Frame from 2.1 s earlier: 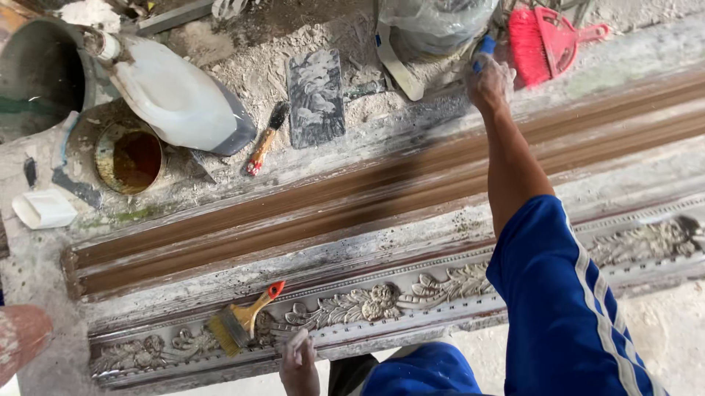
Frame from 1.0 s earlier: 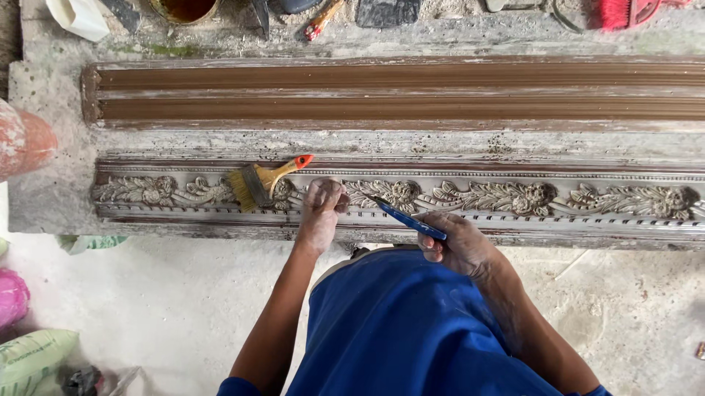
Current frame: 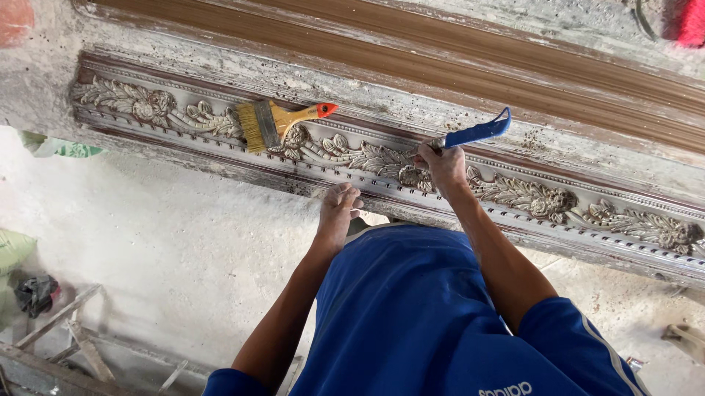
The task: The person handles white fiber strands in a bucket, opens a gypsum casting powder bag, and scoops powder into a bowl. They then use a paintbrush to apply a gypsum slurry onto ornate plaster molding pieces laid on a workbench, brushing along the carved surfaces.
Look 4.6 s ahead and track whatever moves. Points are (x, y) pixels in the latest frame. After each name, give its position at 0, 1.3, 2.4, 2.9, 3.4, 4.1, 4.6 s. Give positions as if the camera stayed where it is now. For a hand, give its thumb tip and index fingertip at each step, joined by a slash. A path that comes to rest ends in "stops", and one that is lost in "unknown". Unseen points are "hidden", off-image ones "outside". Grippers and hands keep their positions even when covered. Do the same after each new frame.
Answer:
blue-handled blade tool: (454, 139) (463, 145) outside outside outside (651, 12) (639, 35)
left hand: (355, 187)/(351, 183) (391, 157)/(397, 153) (387, 165)/(381, 163) (405, 156)/(407, 162) (386, 151)/(392, 155) (347, 188)/(352, 188) (355, 177)/(358, 171)
right hand: (418, 144)/(418, 144) (432, 147)/(430, 148) outside (413, 169)/(405, 165) outside (653, 18)/(635, 29) (632, 37)/(613, 45)

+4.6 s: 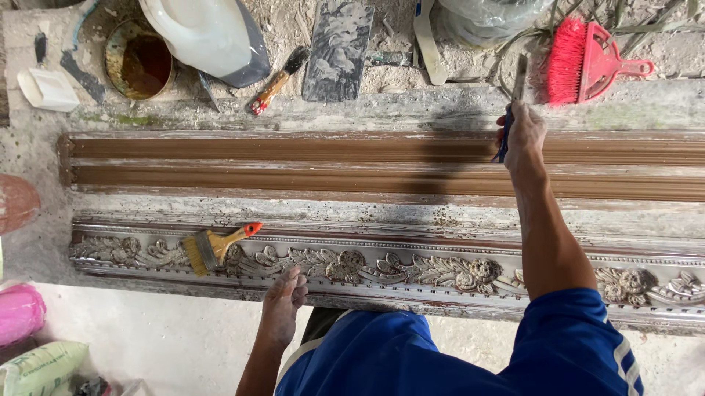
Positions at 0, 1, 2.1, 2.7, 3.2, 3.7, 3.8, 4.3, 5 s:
blue-handled blade tool: (512, 108) (498, 58) hidden hidden hidden hidden hidden hidden hidden
wide yellow paintbrush with red-tipped handle: (219, 245) (219, 245) (282, 238) (355, 269) (105, 236) (189, 251) (154, 251) (111, 235) (114, 246)
left hand: (294, 277)/(300, 268) (257, 286)/(264, 283) (145, 309)/(153, 302) (154, 301)/(162, 295) (69, 289)/(81, 282) (78, 287)/(87, 282) (87, 283)/(95, 278) (63, 288)/(77, 284) (68, 287)/(79, 282)
right hand: (519, 102)/(507, 110) (344, 194)/(338, 204) (280, 235)/(290, 231) (357, 250)/(363, 249) (98, 225)/(107, 227) (189, 240)/(196, 241) (155, 239)/(166, 238) (108, 231)/(123, 234) (117, 244)/(128, 239)

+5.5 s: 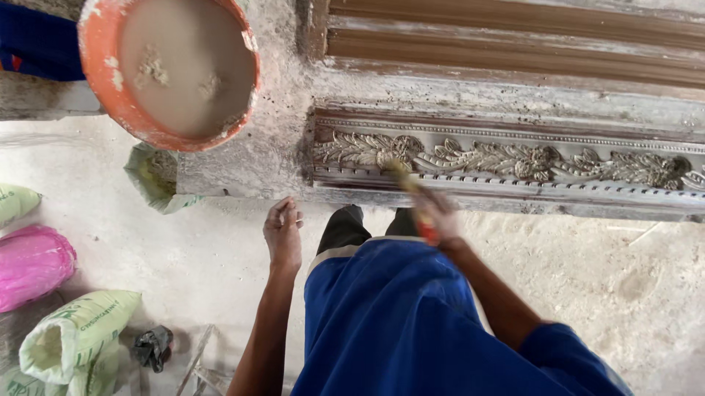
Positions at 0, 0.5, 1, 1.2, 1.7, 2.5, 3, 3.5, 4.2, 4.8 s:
wide yellow paintbrush with red-tipped handle: (412, 196) (451, 163) (439, 142) (479, 138) (393, 140) (417, 121) (378, 113) (449, 118) (385, 149) (535, 195)
left hand: (293, 201)/(294, 196) (325, 195)/(325, 190) (348, 188)/(345, 181) (363, 177)/(361, 171) (335, 185)/(333, 179) (312, 185)/(313, 178) (295, 181)/(297, 175) (293, 192)/(293, 184) (312, 181)/(311, 175) (320, 188)/(320, 181)
right hand: (414, 208)/(411, 187) (455, 158)/(458, 150) (438, 140)/(442, 141) (477, 130)/(475, 145) (387, 136)/(399, 124) (390, 123)/(392, 125) (354, 95)/(365, 112) (450, 112)/(447, 117) (376, 159)/(376, 152) (526, 193)/(531, 193)

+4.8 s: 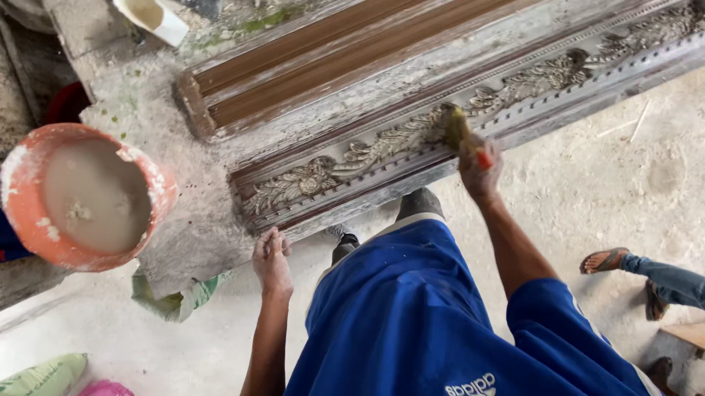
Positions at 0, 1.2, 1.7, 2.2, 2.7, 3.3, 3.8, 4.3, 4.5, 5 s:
wide yellow paintbrush with red-tipped handle: (467, 140) (493, 87) (544, 65) (522, 92) (512, 105) (452, 78) (513, 60) (512, 62) (374, 116) (225, 232)
left hand: (274, 229)/(274, 224) (387, 174)/(383, 172) (392, 167)/(388, 165) (399, 169)/(396, 166) (406, 167)/(402, 164) (385, 179)/(380, 177) (370, 188)/(366, 187) (363, 201)/(360, 198) (334, 206)/(332, 202) (265, 274)/(266, 270)
right hand: (458, 143)/(462, 140) (509, 80)/(506, 83) (549, 72)/(532, 60) (541, 96)/(532, 81) (520, 108)/(513, 104) (444, 87)/(451, 70) (530, 61)/(513, 52) (506, 62)/(516, 73) (375, 125)/(379, 120) (237, 234)/(226, 223)

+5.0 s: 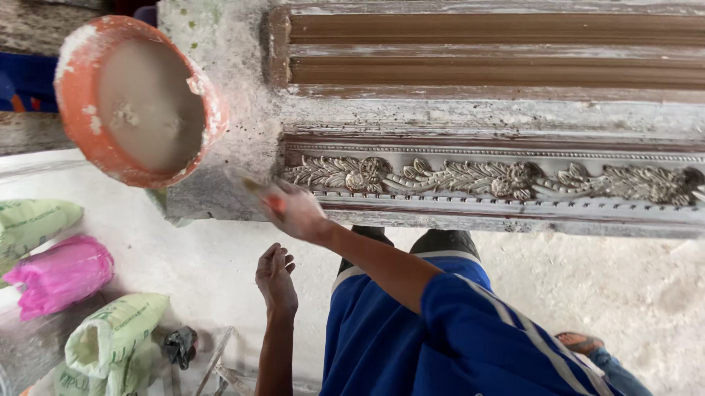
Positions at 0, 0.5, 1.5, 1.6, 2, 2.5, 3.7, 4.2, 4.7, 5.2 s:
wide yellow paintbrush with red-tipped handle: (261, 194) (534, 218) (650, 158) outside (697, 156) outside outside (637, 168) (640, 171) (523, 171)
left hand: (281, 246)/(282, 240) (323, 210)/(323, 205) (517, 217)/(513, 214) (520, 215)/(516, 210) (498, 235)/(492, 226) (514, 226)/(508, 218) (514, 229)/(509, 222) (550, 227)/(547, 220) (534, 227)/(529, 219) (534, 224)/(528, 216)
right hand: (272, 201)/(266, 185) (523, 220)/(534, 216) (660, 159)/(659, 164) outside outside outside outside (644, 172)/(639, 187) (646, 166)/(641, 182) (524, 180)/(518, 168)

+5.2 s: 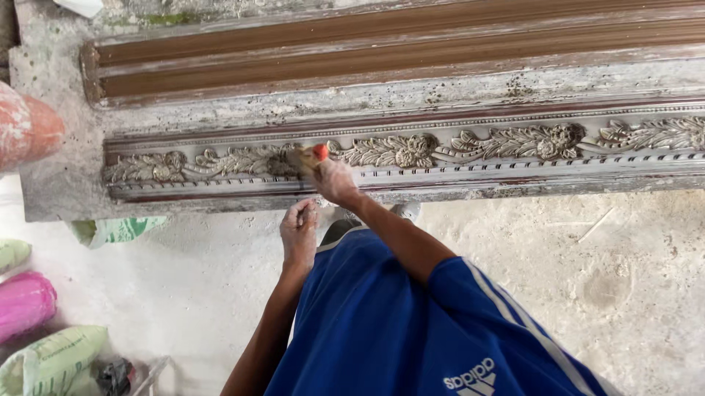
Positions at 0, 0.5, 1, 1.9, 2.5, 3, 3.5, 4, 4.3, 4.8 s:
wide yellow paintbrush with red-tipped handle: (310, 157) (541, 135) (372, 181) (523, 125) (525, 127) outside outside outside outside outside
left hand: (314, 200)/(316, 195) (298, 209)/(300, 204) (306, 183)/(308, 179) (456, 180)/(453, 175) (467, 174)/(465, 170) (450, 165)/(447, 161) (622, 115)/(596, 108) (646, 134)/(615, 125) (646, 133)/(623, 125) (647, 143)/(621, 135)
right hand: (309, 164)/(308, 155) (539, 123)/(536, 138) (378, 186)/(382, 183) (521, 118)/(516, 125) (531, 132)/(532, 131) outside outside outside outside outside

